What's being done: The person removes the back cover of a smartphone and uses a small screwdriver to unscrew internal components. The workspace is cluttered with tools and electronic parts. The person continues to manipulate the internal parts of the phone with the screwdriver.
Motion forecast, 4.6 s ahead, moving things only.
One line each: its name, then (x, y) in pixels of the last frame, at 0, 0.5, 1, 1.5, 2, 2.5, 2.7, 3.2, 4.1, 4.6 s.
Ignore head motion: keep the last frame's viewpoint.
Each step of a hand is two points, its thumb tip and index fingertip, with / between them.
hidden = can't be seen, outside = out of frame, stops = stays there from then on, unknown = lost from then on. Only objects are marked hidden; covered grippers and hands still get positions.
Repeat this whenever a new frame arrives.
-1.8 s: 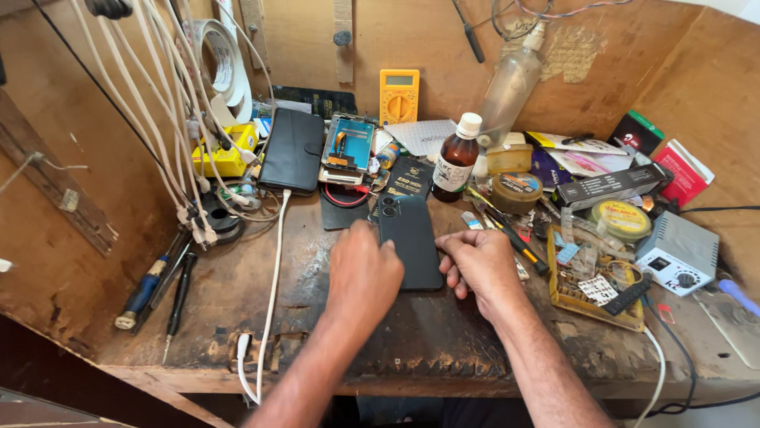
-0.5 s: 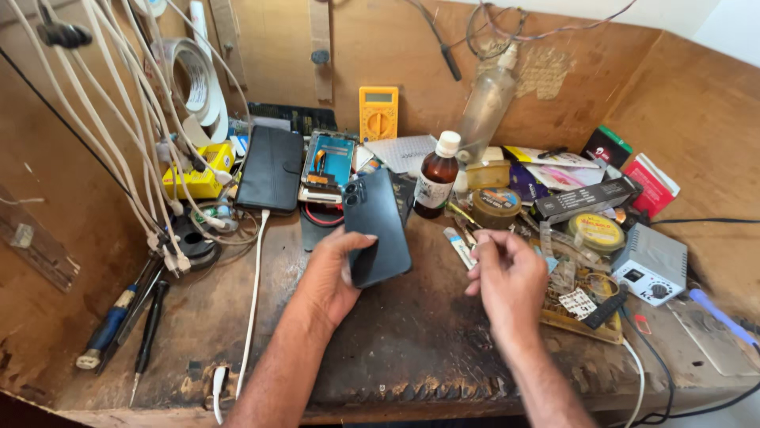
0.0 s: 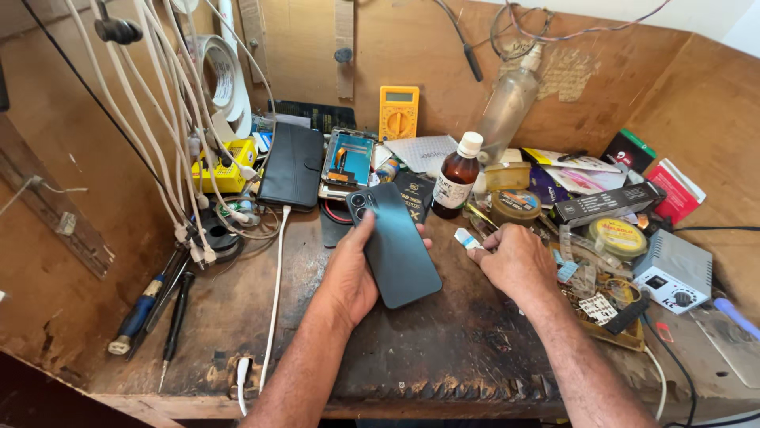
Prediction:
flat white and blue pry tool: (475, 248) (448, 222) (433, 228) (433, 229) (435, 240) (437, 247) (438, 250) (438, 260) (438, 294) (441, 291)
left hand: (368, 207)/(408, 217) (343, 208)/(406, 216) (346, 209)/(407, 216) (346, 210)/(406, 216) (346, 213)/(395, 217) (348, 212)/(393, 216) (351, 212)/(395, 219) (351, 211)/(405, 220) (331, 206)/(391, 208) (330, 206)/(401, 222)
right hand: (472, 254)/(489, 253) (446, 229)/(443, 204) (426, 226)/(429, 211) (427, 229)/(429, 213) (429, 238)/(430, 223) (430, 247)/(430, 235) (435, 252)/(435, 240) (433, 259)/(433, 246) (433, 297)/(429, 278) (413, 293)/(426, 271)

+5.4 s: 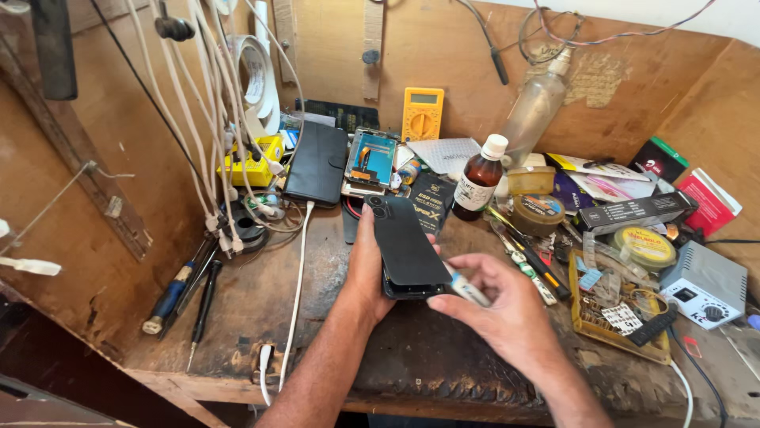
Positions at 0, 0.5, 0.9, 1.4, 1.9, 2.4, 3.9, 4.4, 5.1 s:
smartphone body: (405, 250) (403, 251) (402, 253) (404, 254) (408, 257) (412, 256) (430, 263) stops
dark phone back cover: (406, 241) (406, 244) (412, 240) (411, 237) (410, 234) (415, 227) (437, 257) (438, 260) (443, 259)
flat white and blue pry tool: (468, 289) (521, 261) (530, 273) stops
left hand: (361, 207)/(416, 219) (361, 206)/(421, 223) (365, 206)/(412, 212) (368, 211)/(415, 217) (371, 212)/(415, 218) (372, 212)/(416, 216) (377, 192)/(430, 186) (383, 200)/(429, 188) (384, 198)/(430, 197)
right hand: (436, 306)/(448, 269) (497, 253)/(531, 226) (419, 290)/(437, 242) (432, 279)/(411, 233) (425, 255)/(420, 230) (426, 244)/(424, 224) (470, 256)/(458, 239) (449, 229)/(447, 226) (440, 222)/(439, 222)

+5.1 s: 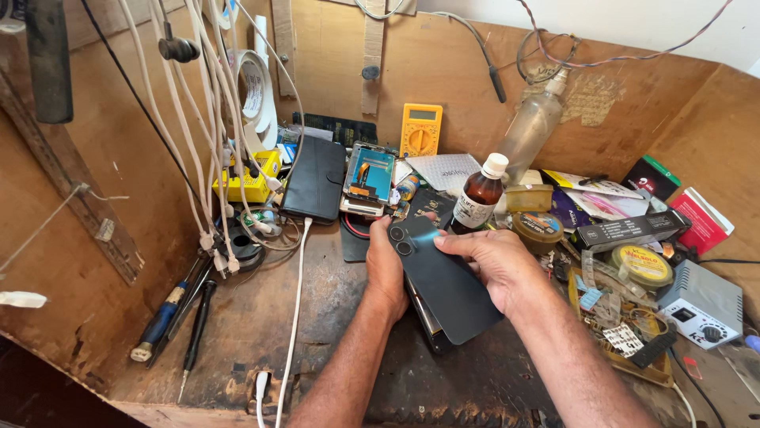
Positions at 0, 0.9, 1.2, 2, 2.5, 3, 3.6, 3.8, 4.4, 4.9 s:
dark phone back cover: (444, 278) (443, 278) (445, 276) (485, 288) (488, 304) (484, 310) (501, 307) (528, 277) (541, 222) (539, 247)
left hand: (385, 217)/(431, 215) (382, 214)/(428, 216) (382, 213)/(430, 214) (383, 213)/(431, 211) (381, 217)/(435, 221) (398, 222)/(428, 222) (402, 229)/(439, 232) stops
right hand: (442, 242)/(440, 241) (436, 246)/(438, 243) (440, 240)/(441, 239) (493, 257)/(489, 255) (498, 274)/(497, 273) (494, 278)/(495, 285) (520, 277)/(521, 278) (551, 254)/(547, 254) (558, 207)/(580, 189) (545, 233)/(588, 221)

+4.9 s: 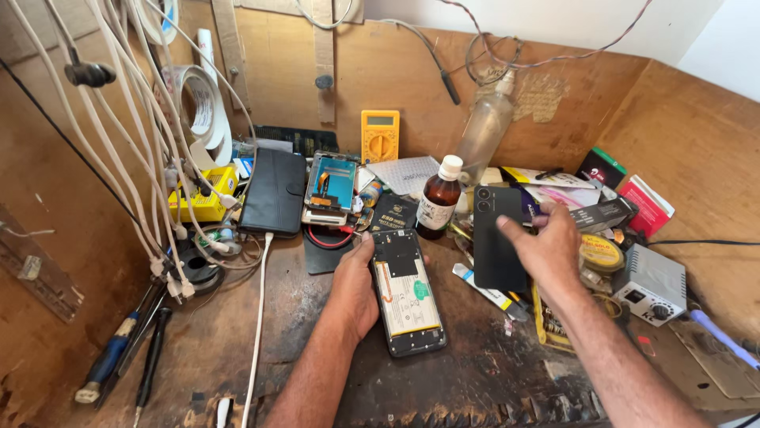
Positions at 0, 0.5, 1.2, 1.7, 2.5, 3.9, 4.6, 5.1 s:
dark phone back cover: (500, 239) (486, 252) (507, 191) (512, 224) (540, 219) (542, 210) stops
small yellow-green screwdriver: (463, 235) (463, 235) (463, 235) (463, 235) (463, 235) (463, 235) (457, 226) (472, 200)
right hand: (505, 226)/(544, 211) (501, 239)/(534, 229) (522, 183)/(537, 188) (518, 188)/(530, 196) (548, 199)/(560, 192) (470, 239)/(476, 232) (464, 244)/(479, 224) (475, 221)/(493, 211)

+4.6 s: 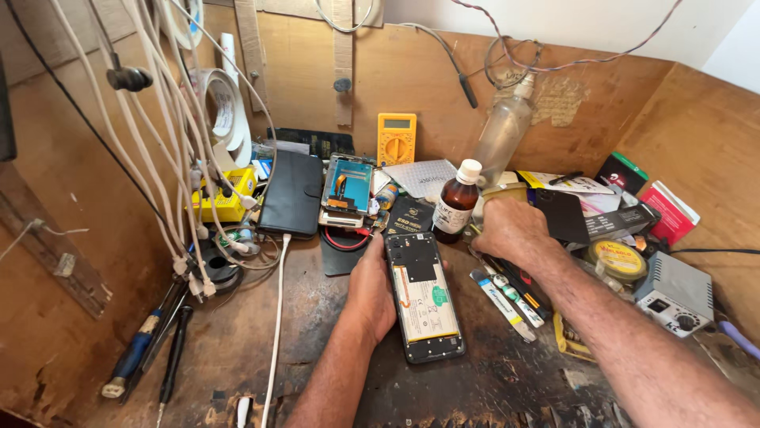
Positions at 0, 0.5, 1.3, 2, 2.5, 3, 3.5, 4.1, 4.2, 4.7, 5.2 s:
smartphone body: (424, 297) (423, 295) (423, 295) (427, 295) (419, 304) (412, 312) (416, 304) stops
small yellow-green screwdriver: (476, 231) (492, 205) (512, 226) (497, 267) (508, 266) (515, 260) (512, 260) (505, 254) (499, 253) (458, 234) (451, 230)
left hand: (380, 230)/(423, 237) (373, 229)/(423, 236) (384, 229)/(422, 236) (406, 249)/(415, 244) (426, 270)/(424, 262) (441, 297)/(407, 253) (437, 317)/(395, 235) (434, 329)/(386, 249) (432, 329)/(384, 254) (433, 330)/(385, 256) (433, 330)/(386, 260)
right hand: (481, 248)/(497, 228) (493, 225)/(512, 215) (501, 234)/(501, 234) (477, 260)/(472, 256) (481, 258)/(475, 257) (485, 257)/(480, 255) (482, 260)/(479, 255) (478, 260)/(476, 254) (474, 258)/(475, 248) (455, 260)/(494, 207) (447, 266)/(480, 212)

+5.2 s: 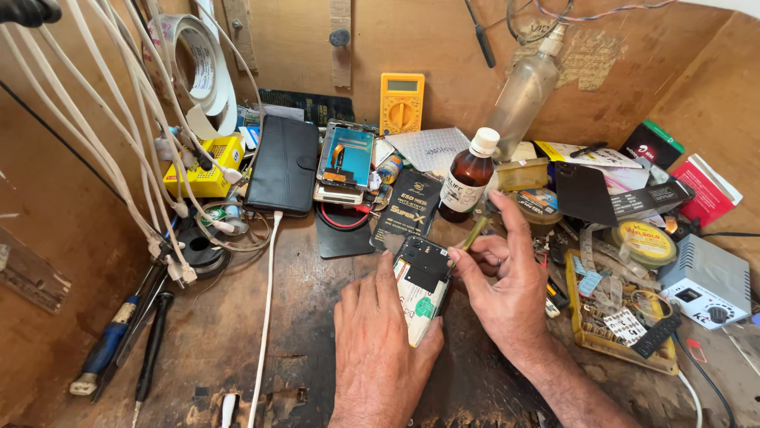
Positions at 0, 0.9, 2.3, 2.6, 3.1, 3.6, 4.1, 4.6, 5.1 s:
small yellow-green screwdriver: (474, 233) (472, 232) (467, 243) (463, 245) (473, 240) (498, 244) (490, 244) stops
left hand: (436, 328)/(385, 248) (436, 324)/(388, 257) (435, 329)/(391, 263) (435, 332)/(391, 262) (436, 328)/(393, 264) (441, 279)/(438, 270) (431, 275)/(435, 263) (433, 278)/(436, 261) (429, 281)/(430, 258)
right hand: (454, 255)/(495, 195) (464, 243)/(490, 192) (474, 227)/(481, 190) (467, 228)/(472, 190) (479, 227)/(491, 189) (507, 225)/(523, 194) (500, 226)/(517, 195) stops

